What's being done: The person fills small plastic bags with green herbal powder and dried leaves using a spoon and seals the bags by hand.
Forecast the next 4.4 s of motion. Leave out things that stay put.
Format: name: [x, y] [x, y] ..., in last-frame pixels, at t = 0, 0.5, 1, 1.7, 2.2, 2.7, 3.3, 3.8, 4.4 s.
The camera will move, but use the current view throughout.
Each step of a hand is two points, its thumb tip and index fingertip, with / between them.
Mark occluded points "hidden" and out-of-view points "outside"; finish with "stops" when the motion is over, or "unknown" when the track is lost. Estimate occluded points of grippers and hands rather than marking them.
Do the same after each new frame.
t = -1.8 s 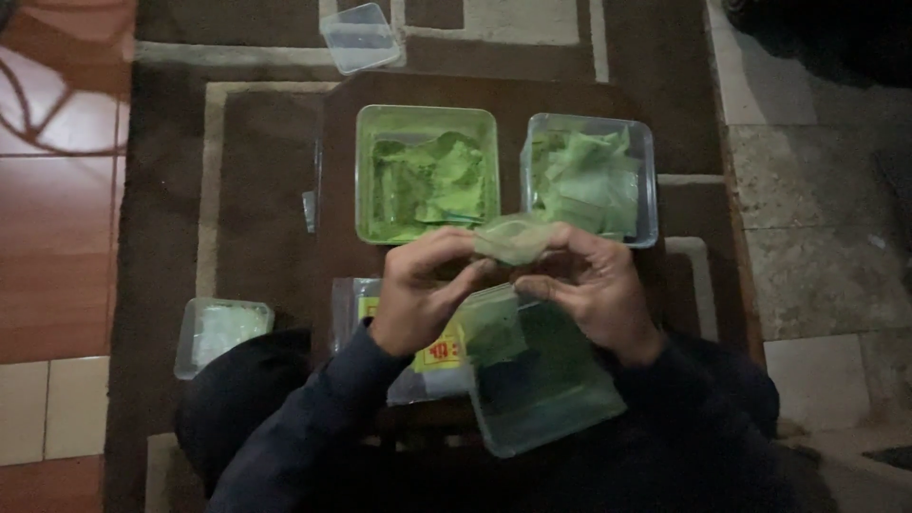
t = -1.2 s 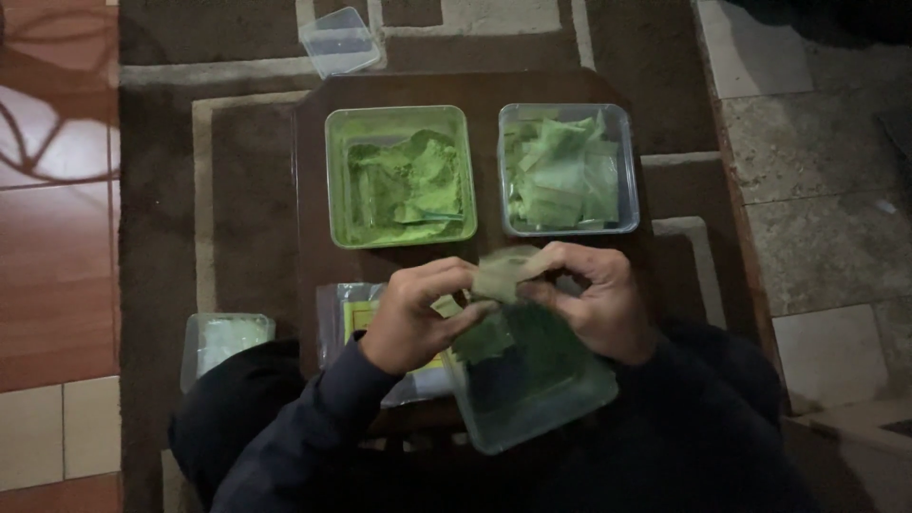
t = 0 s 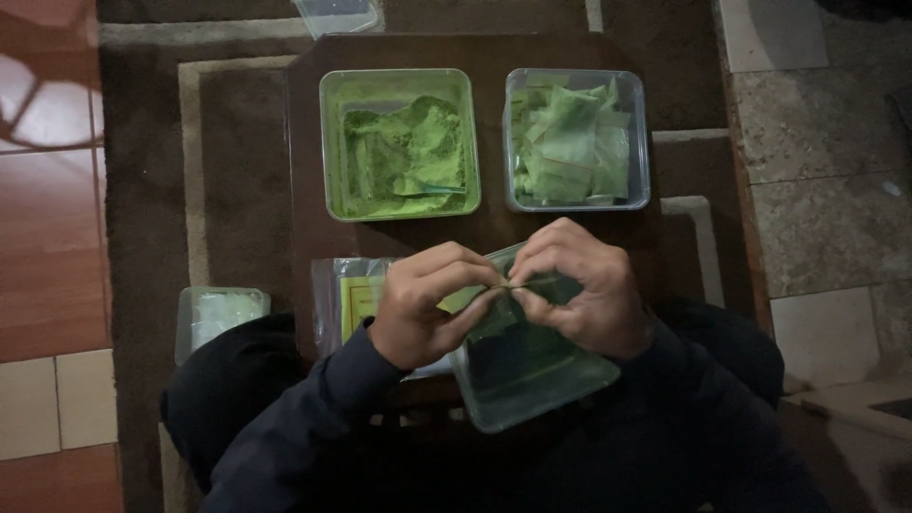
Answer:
small zip bag of green powder: [507, 288] [507, 280] [508, 282] [503, 280] [501, 317] [478, 323] stops
clear plastic tub with a few sachets: [533, 346] [533, 346] [533, 346] [533, 346] [533, 346] [533, 346] [520, 324] [518, 314] [518, 307]
left hand: [502, 292]/[501, 290] [494, 288]/[493, 291] [490, 289]/[482, 294] [467, 288]/[469, 283] [456, 281]/[451, 263] [408, 240]/[412, 238] [369, 233]/[370, 237] [355, 227]/[355, 230] [66, 239]/[99, 228]
right hand: [510, 289]/[510, 285] [513, 283]/[517, 282] [519, 287]/[528, 286] [543, 291]/[533, 256] [528, 312]/[511, 311] [513, 323]/[503, 310] [502, 386]/[470, 352] [507, 391]/[470, 349] [502, 397]/[469, 364]

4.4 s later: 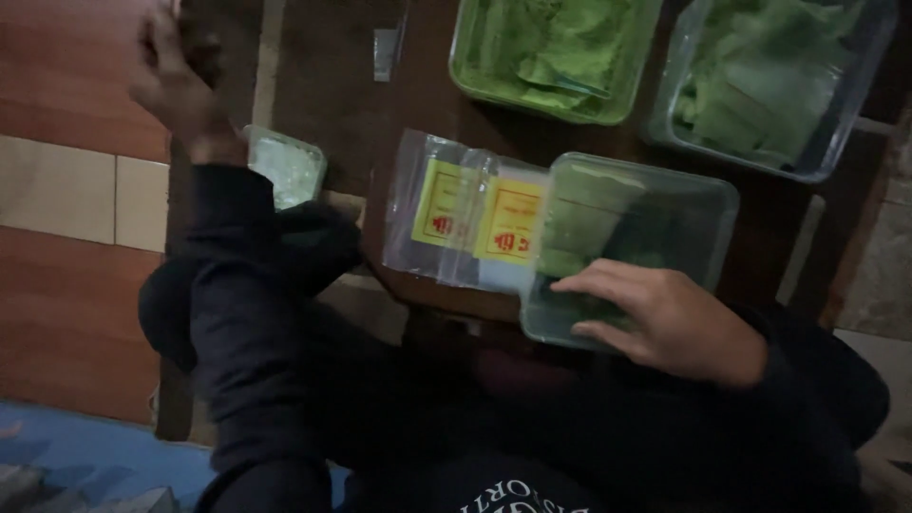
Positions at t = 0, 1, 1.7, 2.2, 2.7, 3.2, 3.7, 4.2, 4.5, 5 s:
small clear zip bag with red strip: hidden hidden [255, 142] outside [652, 206] [630, 240] [621, 230] [621, 225] [623, 215] [628, 208]
small empty clear zip bag: hidden hidden hidden outside [622, 176] [598, 197] [517, 148] [263, 163] [283, 165] hidden
left hand: [153, 16]/[186, 16] [284, 176]/[284, 168] [257, 151]/[225, 148] [209, 7]/outside [598, 197]/[623, 185] [590, 242]/[575, 223] [503, 185]/[482, 170] [258, 176]/[251, 170] [234, 162]/[202, 171] [634, 202]/[627, 121]
right hand: [578, 337]/[552, 293] [569, 326]/[551, 279] [563, 315]/[544, 268] [585, 317]/[564, 272] [647, 269]/[735, 146] [630, 244]/[625, 238] [646, 238]/[645, 226] [635, 221]/[620, 208] [643, 214]/[632, 200] [663, 222]/[652, 201]

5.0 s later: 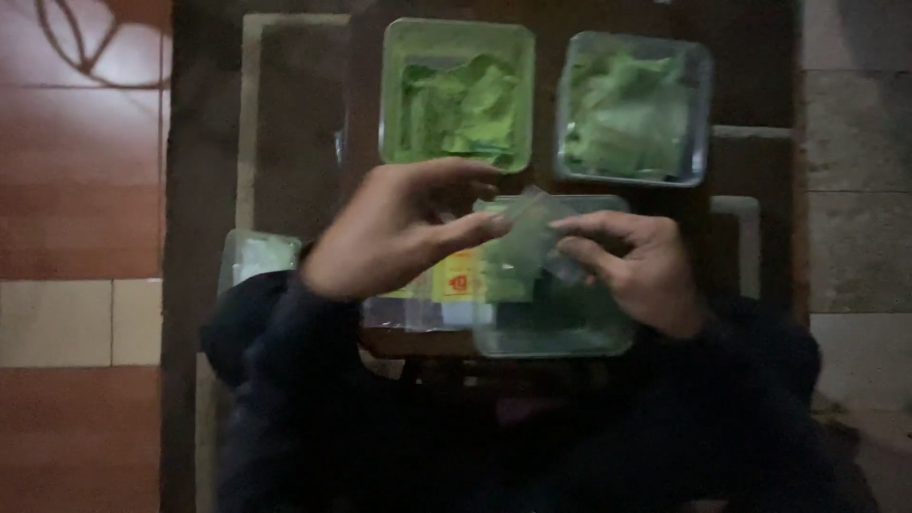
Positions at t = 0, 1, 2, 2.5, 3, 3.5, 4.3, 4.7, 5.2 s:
small clear zip bag with red strip: [533, 238] [535, 217] [542, 224] [540, 224] [547, 219] [549, 247] [543, 252] [549, 257] [528, 252]
left hand: [505, 230]/[501, 174] [547, 246]/[551, 248] [541, 252]/[534, 254] [512, 218]/[487, 141] [496, 196]/[485, 158] [558, 262]/[561, 216] [554, 275]/[562, 225] [558, 278]/[567, 223] [549, 278]/[554, 213]
right hand: [561, 243]/[551, 229] [529, 269]/[543, 234] [550, 251]/[535, 239] [574, 235]/[570, 220] [577, 226]/[584, 219] [542, 239]/[553, 225] [540, 246]/[547, 225] [555, 242]/[555, 220] [555, 235]/[559, 219]

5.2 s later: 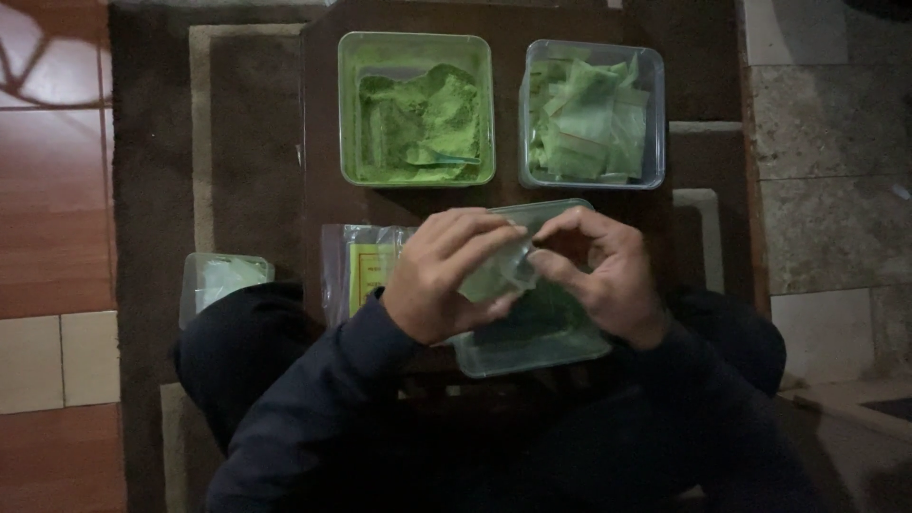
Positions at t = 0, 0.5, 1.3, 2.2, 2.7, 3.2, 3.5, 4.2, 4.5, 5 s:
small clear zip bag with red strip: [502, 271] [336, 85] [299, 113] [222, 96] [248, 97] [372, 111] [406, 117] [389, 125] [351, 95] [366, 96]
small teal plastic spoon: [447, 158] [447, 158] [448, 110] hidden hidden [454, 67] [447, 99] [423, 105] [446, 121] [450, 94]
left hand: [524, 296]/[524, 232] [367, 104]/[314, 33] [336, 135]/[264, 70] [264, 110]/[176, 48] [286, 117]/[203, 49] [404, 133]/[352, 61] [432, 138]/[395, 73] [418, 139]/[383, 81] [382, 110]/[329, 51] [396, 117]/[344, 57]
right hand: [528, 253]/[530, 235] [455, 154]/[450, 144] [460, 119]/[460, 121] [409, 100]/[420, 107] [411, 105]/[409, 110] [482, 82]/[470, 70] [485, 104]/[470, 99] [451, 100]/[450, 102] [459, 137]/[456, 131] [458, 92]/[455, 110]

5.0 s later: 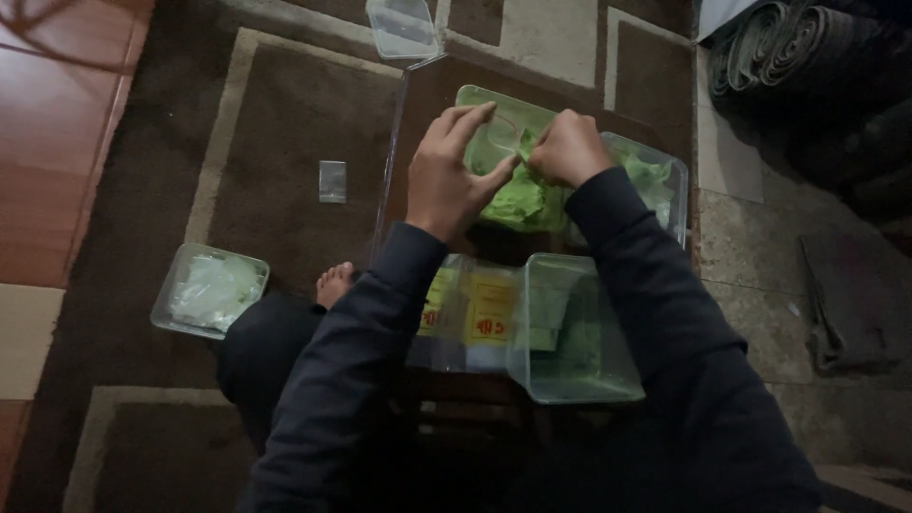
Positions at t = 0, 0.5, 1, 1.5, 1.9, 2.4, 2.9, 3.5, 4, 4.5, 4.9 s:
small clear zip bag with red strip: [496, 140] [496, 139] [501, 150] [503, 162] [517, 176] [501, 136] [578, 269] [615, 286] [658, 334] [633, 356] [635, 377]
small teal plastic spoon: [530, 154] [530, 147] [557, 143] [548, 171] [545, 169] [528, 162] hidden hidden hidden hidden hidden
left hand: [513, 162]/[492, 105] [512, 162]/[491, 105] [517, 172]/[499, 117] [514, 187]/[508, 130] [522, 198]/[530, 146] [518, 162]/[496, 106] [584, 305]/[601, 236] [589, 299]/[596, 256] [615, 351]/[613, 342] [611, 348]/[606, 336] [628, 361]/[620, 354]
right hand: [538, 155]/[533, 168] [546, 160]/[537, 164] [574, 165]/[568, 161] [574, 188]/[570, 184] [567, 158]/[556, 159] [541, 166]/[536, 158] [560, 290]/[560, 215] [636, 293]/[630, 294] [673, 354]/[674, 335] [637, 367]/[639, 357] [640, 381]/[646, 364]

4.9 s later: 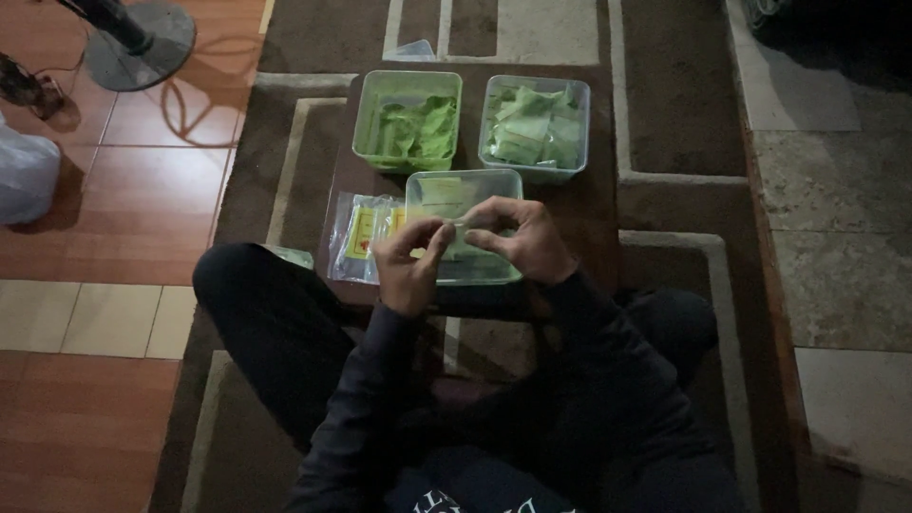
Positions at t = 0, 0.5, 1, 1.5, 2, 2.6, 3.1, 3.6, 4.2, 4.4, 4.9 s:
small clear zip bag with red strip: [460, 237] [463, 232] [464, 231] [466, 235] [461, 244] [459, 239] [453, 246] [452, 258] stops
left hand: [451, 224]/[447, 220] [455, 226]/[454, 227] [448, 217]/[447, 220] [440, 218]/[438, 218] [443, 228]/[446, 232] [427, 226]/[441, 208] [313, 213]/[314, 185] [168, 194]/[177, 178] [276, 271]/[278, 268] [290, 248]/[293, 247] [293, 262]/[296, 271]
right hand: [462, 238]/[461, 221] [458, 231]/[458, 224] [464, 223]/[468, 219] [469, 225]/[474, 219] [460, 230]/[461, 224] [468, 217]/[460, 217] [465, 225]/[453, 199] [455, 262]/[439, 246] [448, 258]/[433, 237] [446, 258]/[430, 231] [448, 274]/[432, 238]

